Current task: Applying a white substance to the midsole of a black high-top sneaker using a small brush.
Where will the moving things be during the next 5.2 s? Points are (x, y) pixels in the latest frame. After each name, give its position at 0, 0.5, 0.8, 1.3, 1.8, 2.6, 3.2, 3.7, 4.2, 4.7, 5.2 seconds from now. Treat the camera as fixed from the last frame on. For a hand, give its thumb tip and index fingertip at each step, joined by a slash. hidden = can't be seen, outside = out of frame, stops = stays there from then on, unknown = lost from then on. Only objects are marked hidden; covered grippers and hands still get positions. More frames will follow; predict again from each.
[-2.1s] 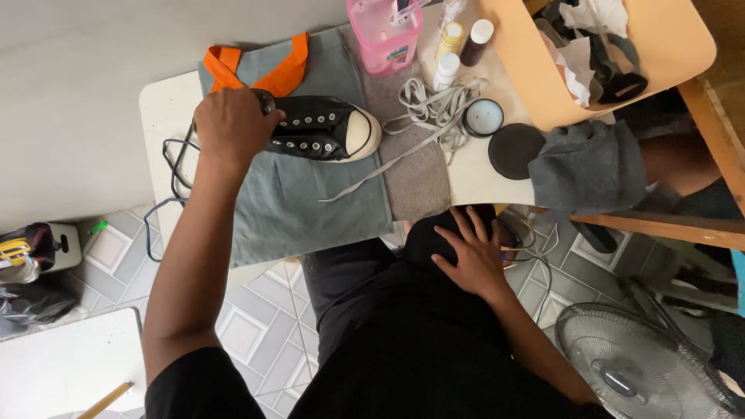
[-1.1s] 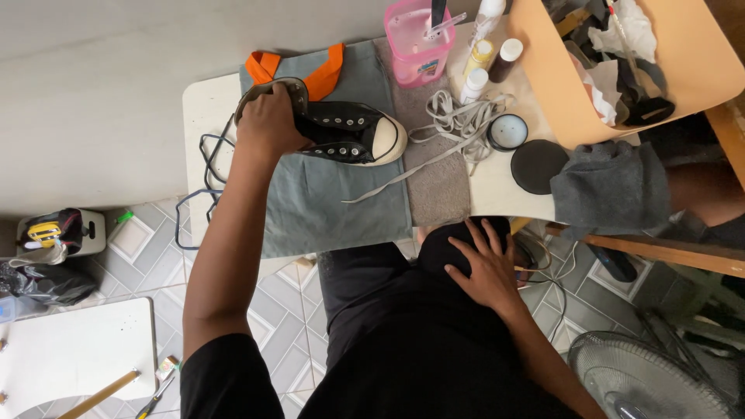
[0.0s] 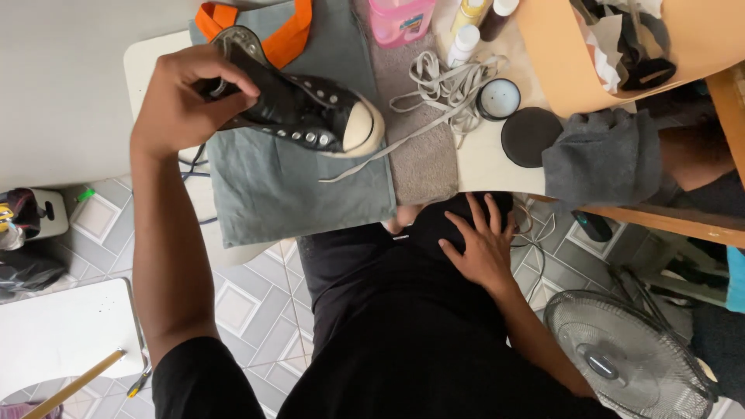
black high-top sneaker: (298, 105) (284, 115) (284, 118) (289, 121) (292, 65) (294, 62) (291, 58) (297, 61) (302, 59) stops
left hand: (256, 91)/(253, 92) (254, 150)/(239, 115) (259, 130)/(237, 115) (240, 113)/(226, 15) (236, 45)/outside (260, 43)/outside (257, 79)/outside (264, 61)/outside (261, 55)/(243, 73) (263, 35)/(257, 25) (265, 42)/(258, 37)
right hand: (442, 243)/(446, 214) (435, 242)/(438, 213) (417, 253)/(408, 226) (414, 152)/(410, 138) outside outside outside outside outside outside outside

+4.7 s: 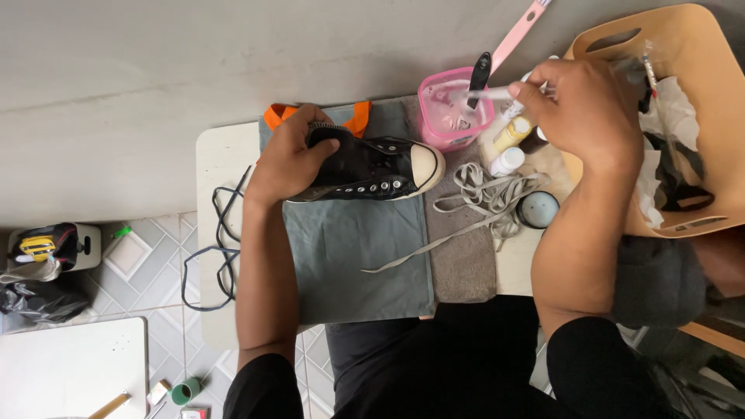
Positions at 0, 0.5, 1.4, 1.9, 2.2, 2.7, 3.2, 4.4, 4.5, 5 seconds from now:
black high-top sneaker: (363, 166) (362, 168) (360, 164) (339, 192) (336, 193) (336, 189) (310, 175) (319, 167) (320, 169) (333, 175)
clear toothbrush: (489, 93) (496, 96) (495, 101) (505, 85) (504, 75) (503, 71) (508, 67) (452, 121) (412, 150) (374, 187)
left hand: (332, 144)/(327, 136) (332, 149)/(326, 144) (325, 180)/(341, 149) (307, 163)/(316, 148) (300, 162)/(305, 160) (313, 187)/(308, 164) (291, 146)/(300, 149) (265, 153)/(255, 131) (268, 152)/(257, 132) (286, 162)/(285, 142)
right hand: (514, 88)/(527, 92) (520, 92)/(534, 104) (532, 91)/(536, 120) (544, 79)/(567, 114) (545, 74)/(557, 105) (547, 69)/(559, 100) (541, 74)/(557, 87) (482, 145)/(478, 156) (449, 168)/(444, 173) (404, 203)/(397, 187)

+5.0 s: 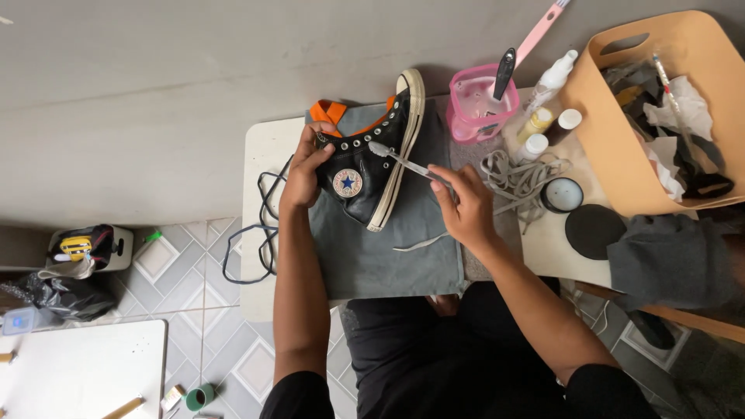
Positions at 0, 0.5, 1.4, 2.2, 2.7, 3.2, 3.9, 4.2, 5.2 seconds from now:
black high-top sneaker: (370, 159) (371, 159) (371, 159) (376, 159) (379, 161) (380, 161) (382, 158) (384, 160) (423, 164)
clear toothbrush: (410, 165) (408, 180) (423, 166) (515, 105) (515, 105) (515, 105) (515, 105) (515, 105) hidden
white spray bottle: (551, 80) (551, 80) (551, 80) (558, 75) (428, 196) (435, 184) (585, 68) (540, 87) (549, 79)
dark gray cloth: (668, 261) (668, 261) (668, 261) (668, 261) (668, 261) (668, 261) (668, 261) (668, 261) (566, 314)
left hand: (330, 145)/(330, 129) (331, 148)/(336, 121) (338, 155)/(335, 119) (344, 154)/(340, 117) (344, 156)/(336, 111) (323, 150)/(337, 110) (315, 146)/(350, 116) (314, 154)/(343, 111) (384, 195)/(366, 157)
right hand: (436, 181)/(431, 167) (438, 195)/(430, 181) (459, 184)/(451, 172) (542, 75)/(560, 78) (423, 213)/(433, 165) (425, 189)/(421, 163) (613, 38)/(641, 24) (546, 76)/(558, 55) (578, 342)/(562, 322)

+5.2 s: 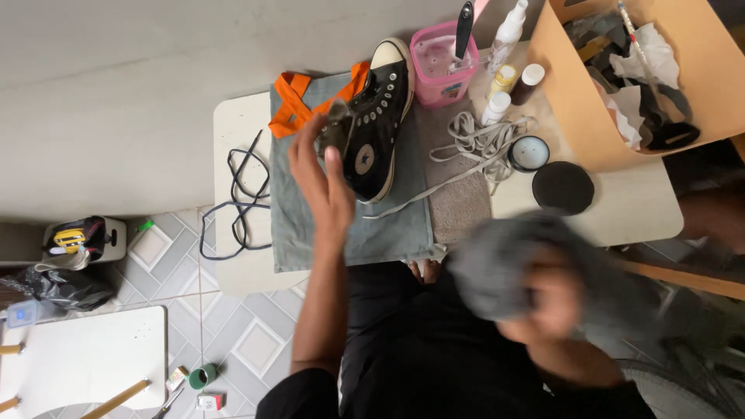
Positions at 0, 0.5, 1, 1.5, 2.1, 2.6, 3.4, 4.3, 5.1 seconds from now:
black high-top sneaker: (370, 122) (389, 103) (375, 124) (352, 126) (336, 128) (345, 120) stops
clear toothbrush: hidden hidden hidden hidden (450, 60) (468, 55) (459, 70) (375, 121) (380, 144)
dark gray cloth: (524, 265) (589, 276) (636, 201) stops
left hand: (332, 156)/(317, 121) (441, 242)/(417, 187) (363, 162)/(351, 171) (310, 164)/(298, 173) (294, 155)/(304, 159) (299, 136)/(303, 142) (299, 144)/(307, 145) (277, 123)/(286, 132) (308, 133)/(316, 101)
right hand: (534, 290)/(518, 273) (532, 219)/(537, 212) (638, 204)/(666, 193) (473, 51)/(500, 29) (474, 51)/(485, 45) (495, 71)/(504, 93) (489, 87)/(501, 107) (400, 137)/(414, 146) (408, 142)/(418, 150)

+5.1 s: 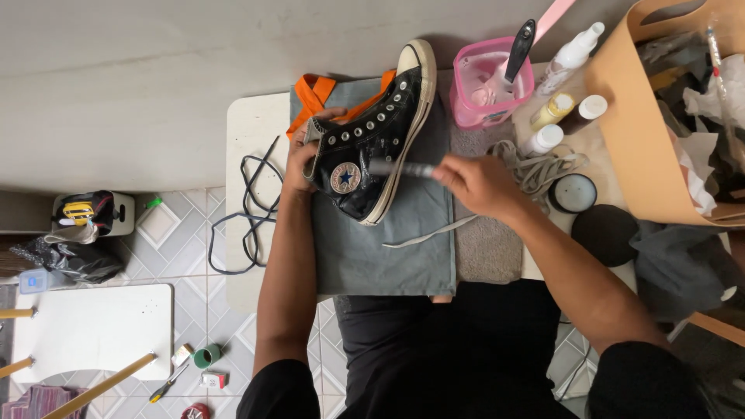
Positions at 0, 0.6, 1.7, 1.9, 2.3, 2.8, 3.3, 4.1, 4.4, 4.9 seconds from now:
black high-top sneaker: (370, 140) (362, 140) (366, 144) (368, 143) (372, 143) (369, 154) (370, 163) (373, 163) (373, 164) (365, 161)
clear toothbrush: (407, 169) (411, 160) (420, 132) (422, 136) (424, 143) (440, 116) (442, 134) (448, 126) (441, 136) (443, 121)
left hand: (329, 150)/(340, 113) (321, 145)/(338, 127) (320, 142)/(344, 120) (324, 143)/(344, 123) (331, 145)/(340, 131) (324, 142)/(331, 140) (326, 147)/(321, 148) (336, 151)/(334, 147) (337, 152)/(336, 147) (324, 154)/(328, 144)
right hand: (438, 169)/(448, 176) (443, 159)/(451, 168) (446, 149)/(448, 170) (450, 147)/(455, 165) (463, 141)/(465, 161) (471, 132)/(473, 152) (471, 139)/(474, 160) stops

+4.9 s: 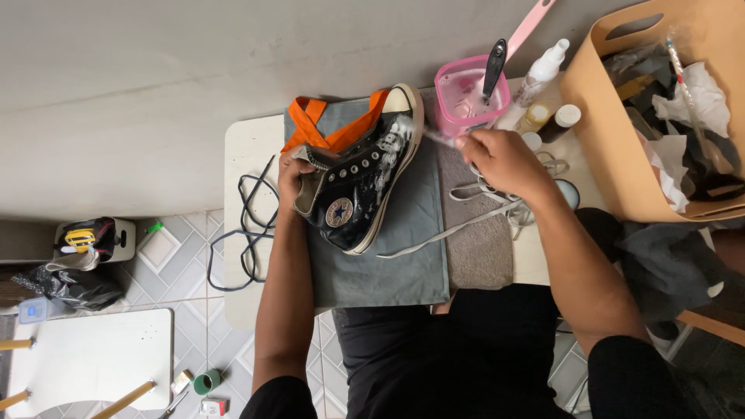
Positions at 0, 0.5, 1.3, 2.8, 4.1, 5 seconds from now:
clear toothbrush: (431, 134) (402, 171) (410, 150) (400, 169) (419, 158) (457, 100)
right hand: (460, 149)/(464, 171) (436, 163)/(446, 183) (434, 162)/(440, 181) (432, 169)/(442, 192) (458, 155)/(465, 172) (493, 121)/(488, 138)

